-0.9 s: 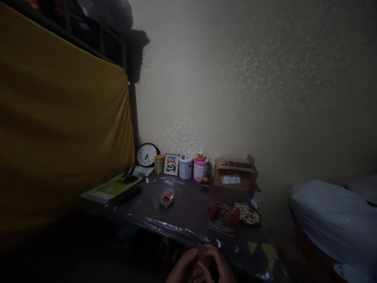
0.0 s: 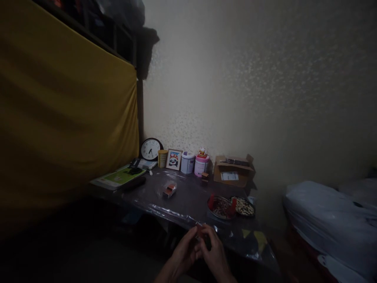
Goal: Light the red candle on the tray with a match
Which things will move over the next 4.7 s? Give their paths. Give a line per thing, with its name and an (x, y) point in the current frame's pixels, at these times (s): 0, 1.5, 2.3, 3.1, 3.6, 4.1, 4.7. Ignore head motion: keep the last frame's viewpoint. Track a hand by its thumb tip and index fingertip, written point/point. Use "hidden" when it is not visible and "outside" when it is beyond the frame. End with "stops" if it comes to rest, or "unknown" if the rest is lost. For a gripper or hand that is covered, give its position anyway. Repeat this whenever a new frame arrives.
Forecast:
small brown matchbox: (199, 237) (198, 248) (198, 250) (198, 253) (198, 254) (198, 251) (196, 243)
left hand: (197, 228)/(201, 229) (198, 238)/(203, 234) (198, 242)/(206, 240) (198, 244)/(206, 243) (200, 244)/(207, 246) (198, 240)/(204, 239) (195, 235)/(201, 231)
right hand: (202, 238)/(200, 235) (207, 240)/(203, 241) (206, 246)/(202, 248) (205, 249)/(203, 252) (206, 251)/(204, 254) (211, 247)/(206, 248) (212, 234)/(213, 237)

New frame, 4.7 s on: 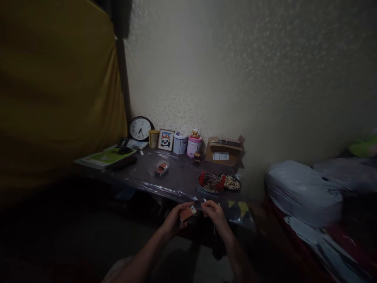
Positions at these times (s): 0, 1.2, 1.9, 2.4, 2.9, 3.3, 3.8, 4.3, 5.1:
small brown matchbox: (187, 213) (185, 209) (190, 201) (185, 199) stops
wooden matchstick: (202, 203) (201, 202) (200, 199) (211, 191) (215, 186) (218, 182) (212, 176) (208, 173) (207, 172)
left hand: (186, 207)/(192, 203) (187, 200)/(190, 201) (189, 200)/(190, 197) (184, 196)/(185, 194) (181, 194)/(183, 193) stops
right hand: (202, 205)/(202, 208) (208, 201)/(207, 201) (206, 201)/(203, 199) (217, 194)/(216, 194) unknown

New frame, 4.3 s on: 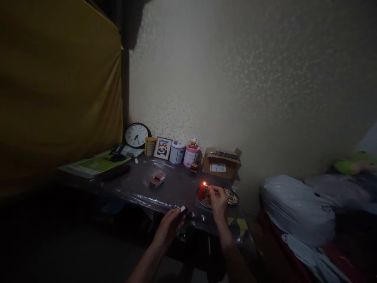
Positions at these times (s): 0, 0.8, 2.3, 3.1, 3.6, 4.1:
small brown matchbox: (182, 211) (182, 212) (184, 214) (187, 216) (188, 218) (191, 233)
wooden matchstick: (207, 186) (206, 185) (239, 189) (233, 197) hidden hidden
left hand: (179, 210)/(179, 210) (180, 209)/(179, 210) (180, 212)/(182, 212) (183, 213)/(186, 215) (184, 215)/(187, 218) (192, 231)/(190, 230)
right hand: (211, 188)/(211, 189) (209, 187)/(208, 188) (243, 193)/(243, 193) (232, 198)/(231, 200) (236, 200)/(233, 202) (195, 230)/(193, 229)

